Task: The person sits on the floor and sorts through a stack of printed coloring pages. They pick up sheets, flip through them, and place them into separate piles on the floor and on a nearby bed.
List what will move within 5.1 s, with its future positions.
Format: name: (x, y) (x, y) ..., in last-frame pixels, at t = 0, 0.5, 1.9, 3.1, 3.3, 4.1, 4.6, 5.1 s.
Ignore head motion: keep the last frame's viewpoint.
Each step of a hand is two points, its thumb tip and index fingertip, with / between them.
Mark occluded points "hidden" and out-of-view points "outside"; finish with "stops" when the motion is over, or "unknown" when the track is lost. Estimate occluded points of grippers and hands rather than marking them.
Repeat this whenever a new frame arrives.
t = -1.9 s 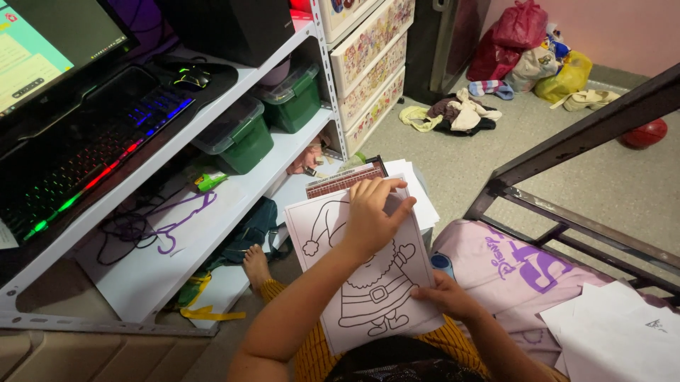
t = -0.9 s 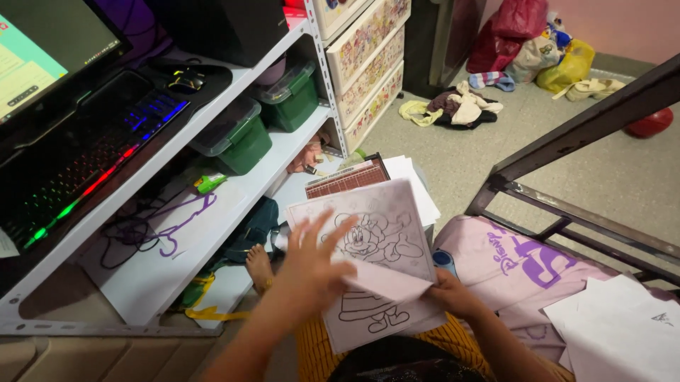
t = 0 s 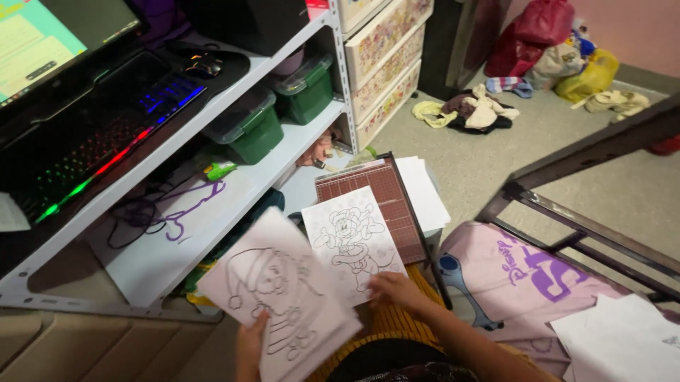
Santa coloring page: (278, 297) (274, 279) (362, 207) (362, 207) (362, 207) (362, 207) (366, 224) (363, 227)
Mickey Mouse coloring sheets: hidden hidden (368, 222) (371, 242) (365, 241) (529, 270) (523, 290) (523, 290)
stack of animal coloring pages: (627, 342) (627, 342) (627, 342) (641, 376) (660, 379) (660, 379) (660, 379) (664, 381)
left hand: (268, 310)/(266, 306) (267, 295)/(263, 294) (323, 228)/(320, 216) (330, 243)/(327, 236) (327, 243)/(322, 235) (432, 217)/(431, 183) (387, 246)/(383, 223) (384, 258)/(383, 243)
right hand: (370, 283)/(362, 292) (374, 278)/(373, 283) (417, 226)/(410, 222) outside outside (540, 303)/(556, 301) (563, 314)/(584, 321) (560, 343)/(597, 345)

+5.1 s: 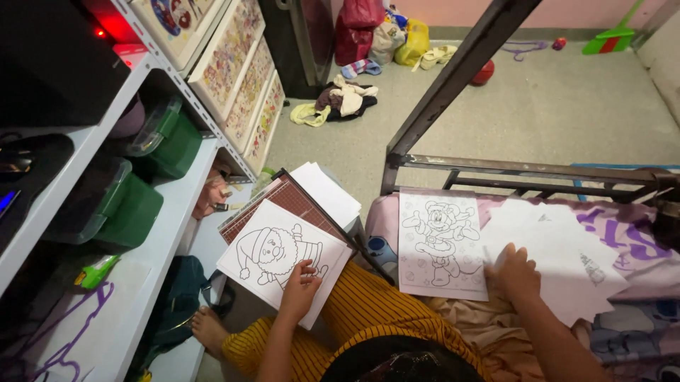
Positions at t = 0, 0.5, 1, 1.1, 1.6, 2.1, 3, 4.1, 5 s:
Santa coloring page: (284, 261) (281, 261) (278, 259) (279, 261) (253, 256) stops
stack of animal coloring pages: (552, 260) (557, 258) (564, 258) (568, 260) (506, 246) (291, 247) (290, 263) (304, 306) (310, 307)
tiger coloring page: hidden hidden hidden hidden hidden (298, 250) (295, 266) (296, 305) (302, 309)
left hand: (319, 276)/(313, 261) (322, 279)/(319, 266) (329, 280)/(327, 268) (329, 280)/(327, 268) (346, 277)/(336, 252) (260, 267)/(250, 270) (214, 291)/(234, 283) (277, 333)/(247, 327) (253, 306)/(229, 296)
right hand: (483, 267)/(506, 255) (506, 257)/(515, 236) (514, 252)/(523, 227) (511, 249)/(527, 225) (512, 235)/(513, 209) (334, 214)/(336, 211) (313, 263)/(320, 251) (324, 296)/(314, 266) (330, 293)/(320, 267)

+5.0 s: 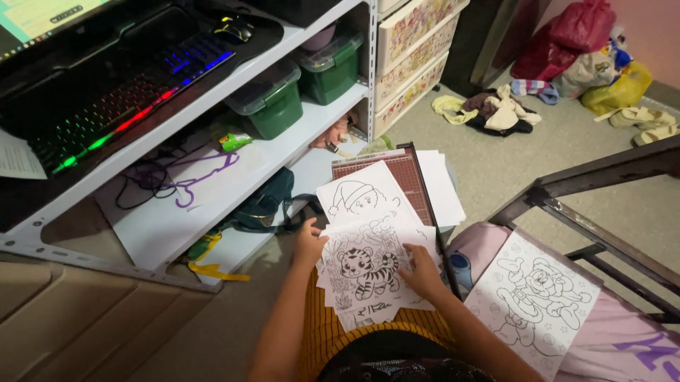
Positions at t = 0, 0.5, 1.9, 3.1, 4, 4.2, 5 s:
stack of animal coloring pages: (372, 271) (374, 288) stops
tiger coloring page: (367, 267) (377, 265) (383, 271) (396, 283) (478, 252) (477, 257) (443, 291)
seahorse coloring page: hidden hidden hidden (385, 255) hidden hidden (434, 272)
left hand: (329, 239)/(316, 219) (341, 232)/(338, 227) (340, 243)/(345, 239) (340, 288)/(353, 269) (354, 256)/(332, 230) (359, 243)/(337, 211) (350, 233)/(342, 215)
right hand: (398, 271)/(402, 244) (411, 251)/(416, 247) (410, 244)/(411, 243) (424, 267)/(422, 265) (508, 247)/(515, 247) (507, 252)/(515, 249) (476, 274)/(477, 267)

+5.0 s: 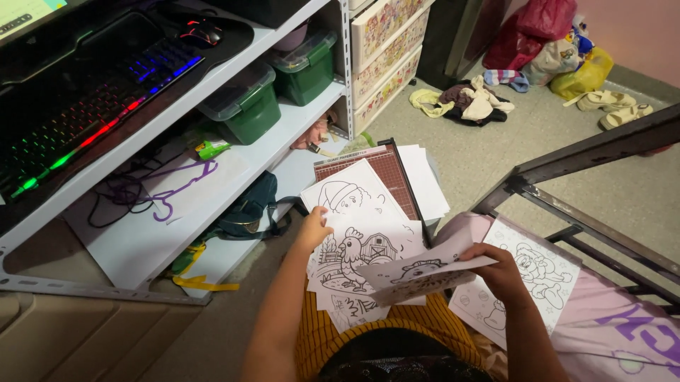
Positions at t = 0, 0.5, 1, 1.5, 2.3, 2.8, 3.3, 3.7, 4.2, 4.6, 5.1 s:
tiger coloring page: (430, 284) (386, 273) (471, 291) (503, 295) (483, 248) (486, 245) (488, 246) (467, 237) (443, 256) hidden hidden
seahorse coloring page: (420, 266) (432, 269) (445, 271) (476, 266) hidden hidden hidden hidden hidden hidden hidden
rooster coloring page: (359, 257) (385, 247) hidden hidden hidden hidden hidden hidden hidden hidden hidden
rabbit coloring page: hidden (359, 239) (362, 266) (369, 267) (372, 266) (372, 265) (371, 264) (344, 220) (381, 245) (378, 216) (370, 218)
left hand: (336, 233)/(327, 216) (327, 256)/(337, 255) (345, 257)/(319, 239) (345, 258)/(323, 231) (345, 260)/(332, 232) (345, 259)/(330, 235) (342, 258)/(338, 239) (305, 224)/(304, 215) (360, 261)/(331, 240) (342, 232)/(334, 221) (344, 231)/(337, 219)
right hand: (461, 265)/(461, 258) (427, 255)/(431, 253) (507, 273)/(503, 267) (538, 270)/(538, 239) (524, 227)/(527, 232) (528, 227)/(531, 225) (533, 231)/(538, 228) (511, 239)/(518, 228) (433, 242)/(436, 233) (404, 229)/(408, 227) (391, 228)/(391, 214)

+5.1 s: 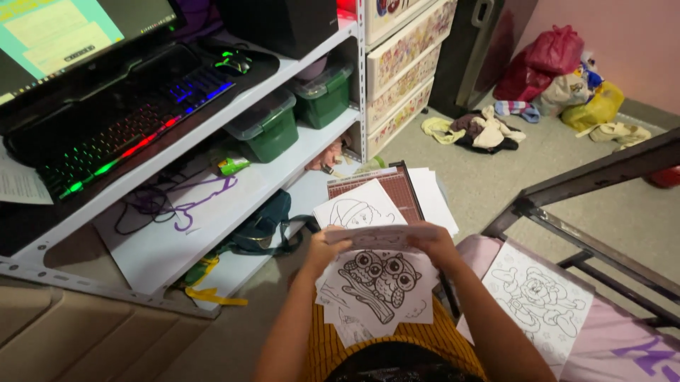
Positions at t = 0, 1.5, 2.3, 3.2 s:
rabbit coloring page: (380, 236) (460, 231) (487, 257) (419, 261)
owl coloring page: (378, 281) (381, 281) (385, 282) (376, 234)
left hand: (355, 248)/(349, 235) (368, 278)/(349, 252) (369, 278)/(351, 256) (371, 256)/(378, 245)
right hand: (401, 245)/(401, 232) (472, 248)/(482, 247) (496, 278)/(505, 278) (437, 267)/(442, 261)

